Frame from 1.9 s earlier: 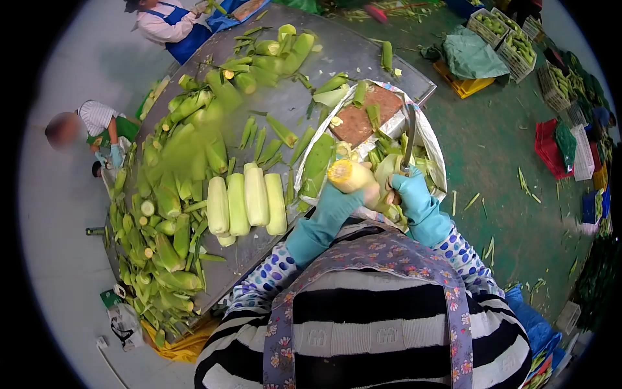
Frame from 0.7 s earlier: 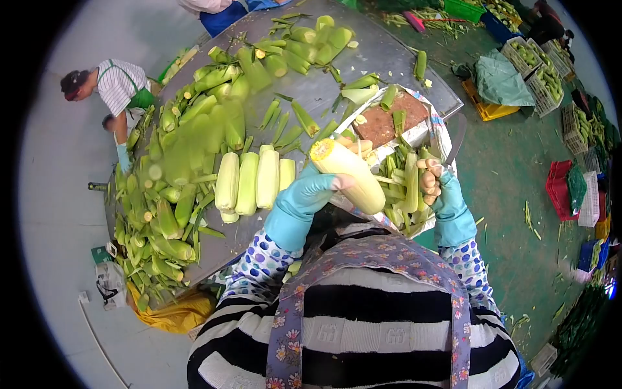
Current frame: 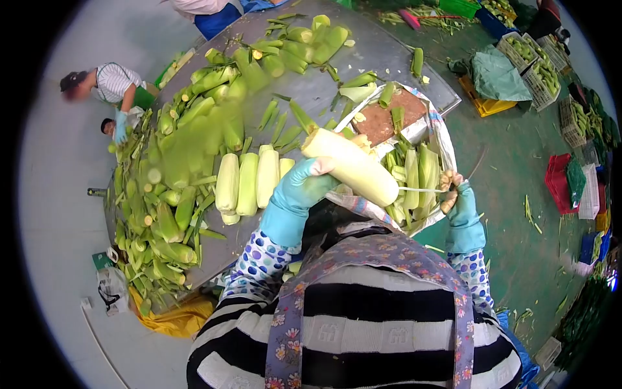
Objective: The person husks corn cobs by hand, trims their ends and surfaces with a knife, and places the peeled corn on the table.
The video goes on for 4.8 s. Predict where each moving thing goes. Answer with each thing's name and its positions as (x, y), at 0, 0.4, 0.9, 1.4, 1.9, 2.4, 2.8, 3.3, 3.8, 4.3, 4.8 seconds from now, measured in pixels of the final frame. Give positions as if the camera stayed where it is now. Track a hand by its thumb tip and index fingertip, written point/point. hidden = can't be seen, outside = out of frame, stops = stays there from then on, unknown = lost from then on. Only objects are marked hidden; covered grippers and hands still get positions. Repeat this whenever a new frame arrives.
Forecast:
curved knife: (476, 165) (462, 179) (420, 181) (398, 206) (388, 203) (394, 197) (468, 210) (439, 181) (393, 194) (385, 196) (386, 193)
pale yellow corn cob: (352, 166) (352, 164) (369, 207) (370, 212) (373, 215) (374, 214) (366, 209) (369, 200) (363, 210) stops
left hand: (332, 164)/(349, 133) (325, 141)/(354, 134) (391, 206)/(397, 185) (404, 212)/(411, 198) (406, 218)/(410, 215) (405, 215)/(408, 210) (393, 215)/(400, 200) (389, 192)/(392, 163) (389, 210)/(396, 189) (386, 213)/(394, 206) (383, 219)/(392, 203)
right hand: (456, 171)/(447, 172) (452, 194)/(439, 197) (430, 200)/(433, 183) (415, 217)/(420, 200) (406, 218)/(413, 204) (408, 211)/(412, 200) (464, 219)/(465, 219) (446, 196)/(447, 183) (416, 210)/(415, 191) (412, 216)/(411, 202) (408, 211)/(408, 203)

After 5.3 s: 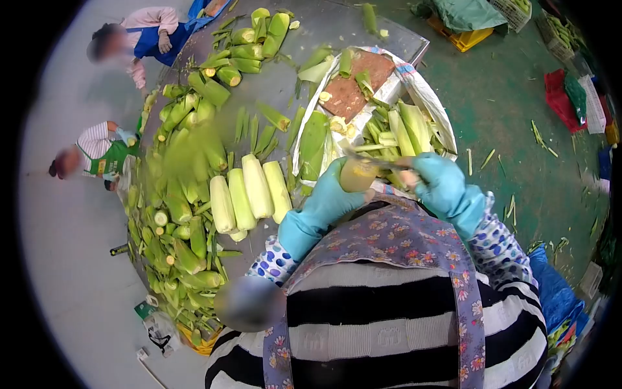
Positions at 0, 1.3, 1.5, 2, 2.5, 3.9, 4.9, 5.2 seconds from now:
curved knife: (377, 162) (424, 175) hidden hidden hidden (358, 138) (364, 115) (359, 133)
pale yellow corn cob: (357, 177) (229, 189) (240, 194) (290, 167) stops
green corn cob: (209, 88) (209, 88) (209, 88) (209, 88) (202, 82) (354, 135) (348, 156) (349, 154)
left hand: (375, 195)/(364, 167) (239, 185)/(224, 172) (243, 188)/(219, 177) (239, 132)/(219, 118) (224, 83)/(213, 90) (334, 115)/(362, 110) (346, 168)/(365, 149) (368, 167)/(364, 149)
right hand: (408, 178)/(407, 161) (420, 176)/(424, 168) (410, 171)/(415, 161) (393, 161)/(398, 147) (380, 169)/(388, 158) (382, 164)/(380, 113) (363, 147)/(358, 138) (366, 148)/(366, 137)

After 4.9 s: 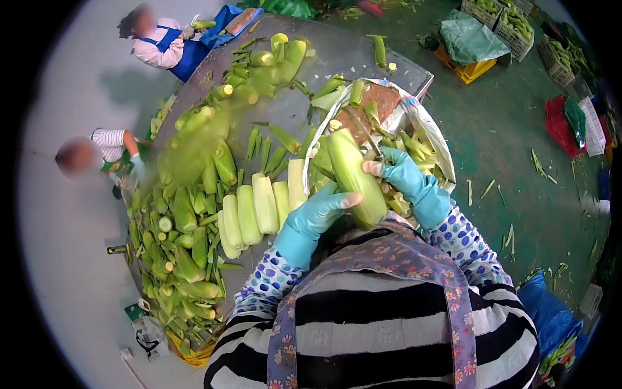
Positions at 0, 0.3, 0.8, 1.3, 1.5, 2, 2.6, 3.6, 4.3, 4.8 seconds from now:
curved knife: (370, 142) (364, 159) (382, 165) (385, 162) (388, 159) (403, 133) hidden (372, 138) (376, 147) (380, 154)
green corn cob: (355, 177) (355, 177) (360, 178) (361, 179) (362, 178) (361, 171) (313, 168) (352, 181) (329, 171) (341, 171)
left hand: (352, 187)/(369, 173) (371, 190)/(368, 174) (379, 198)/(374, 174) (378, 197)/(373, 178) (379, 200)/(372, 178) (377, 185)/(364, 160) (284, 160)/(294, 150) (355, 183)/(347, 156) (327, 169)/(324, 153) (356, 173)/(348, 157)
right hand: (367, 171)/(364, 163) (370, 173)/(371, 163) (374, 184)/(370, 164) (376, 174)/(374, 165) (377, 171)/(374, 158) (386, 171)/(383, 168) (440, 152)/(438, 147) (367, 173)/(367, 165) (433, 149)/(431, 151) (369, 164)/(365, 136)

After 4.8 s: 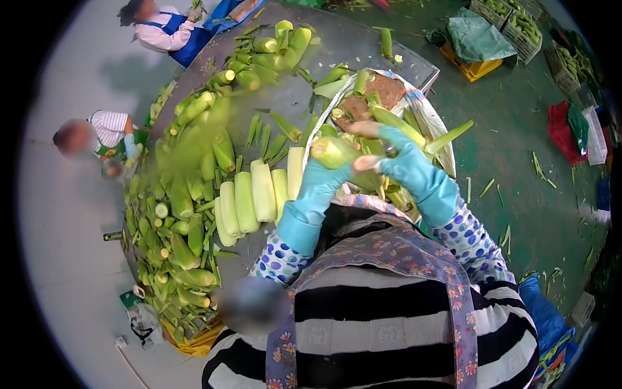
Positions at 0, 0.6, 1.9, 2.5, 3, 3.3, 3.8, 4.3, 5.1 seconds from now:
curved knife: (384, 145) (477, 152) (360, 148) (408, 105) (458, 108) (431, 105) (398, 124) (382, 163) (369, 193)
green corn cob: (343, 159) (279, 155) (346, 173) (337, 165) (322, 154) (338, 154) (346, 155) (348, 202) (366, 197)
left hand: (359, 163)/(351, 146) (263, 162)/(271, 132) (357, 182)/(351, 147) (337, 178)/(332, 146) (295, 154)/(304, 137) (307, 151)/(310, 132) (313, 170)/(321, 156) (373, 204)/(368, 177) (382, 213)/(380, 191)
right hand: (373, 154)/(369, 125) (452, 149)/(448, 144) (361, 169)/(362, 157) (397, 134)/(391, 137) (443, 117)/(437, 122) (426, 125)/(421, 133) (388, 149)/(378, 138) (381, 179)/(379, 159) (385, 202)/(380, 186)

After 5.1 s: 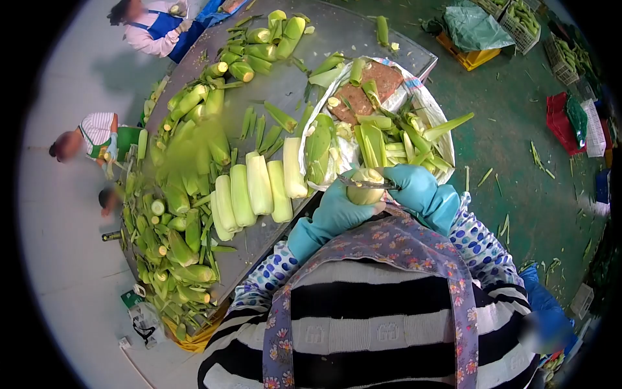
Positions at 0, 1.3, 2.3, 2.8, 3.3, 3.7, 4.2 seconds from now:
curved knife: (367, 184) (424, 161) (420, 187) (389, 165) (327, 126) (408, 94) (355, 151)
green corn cob: (364, 188) (238, 191) stops
thick green corn cob: (214, 103) (214, 103) (219, 94) (252, 79) (334, 121) (334, 139) (320, 143)
left hand: (382, 205)/(379, 181) (235, 208)/(242, 190) (234, 94)/(222, 99) (239, 70)/(264, 65) (319, 102)/(346, 101) (319, 129)/(345, 126) (293, 137)/(331, 127)
right hand: (385, 192)/(379, 176) (421, 168)/(422, 159) (415, 190)/(419, 184) (330, 120)/(328, 86) (352, 151)/(351, 102) (409, 105)/(403, 91) (374, 162)/(369, 114)

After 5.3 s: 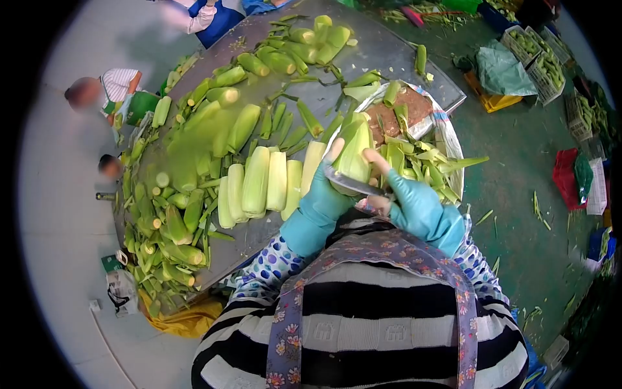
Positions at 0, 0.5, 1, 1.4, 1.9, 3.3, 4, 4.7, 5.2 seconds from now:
curved knife: (352, 184) (353, 169) (433, 136) (387, 160) (408, 145) (429, 136) (427, 136) (376, 169) (391, 167)
thick green corn cob: (353, 154) (357, 157) (344, 158) (351, 154) (361, 159) (376, 177) (367, 170) (380, 166) (385, 175)
left hand: (333, 142)/(366, 141) (344, 146)/(371, 150) (327, 162)/(361, 159) (358, 175)/(365, 156) (370, 187)/(374, 148) (377, 191)/(370, 161) (373, 175)/(376, 156) (391, 186)/(379, 150) (385, 194)/(372, 156)
right hand: (378, 199)/(378, 149) (375, 189)/(370, 156) (425, 144)/(429, 129) (375, 174)/(376, 163) (398, 165)/(395, 149) (401, 174)/(399, 167) (418, 149)/(421, 140) (414, 178)/(399, 145) (427, 171)/(416, 149)

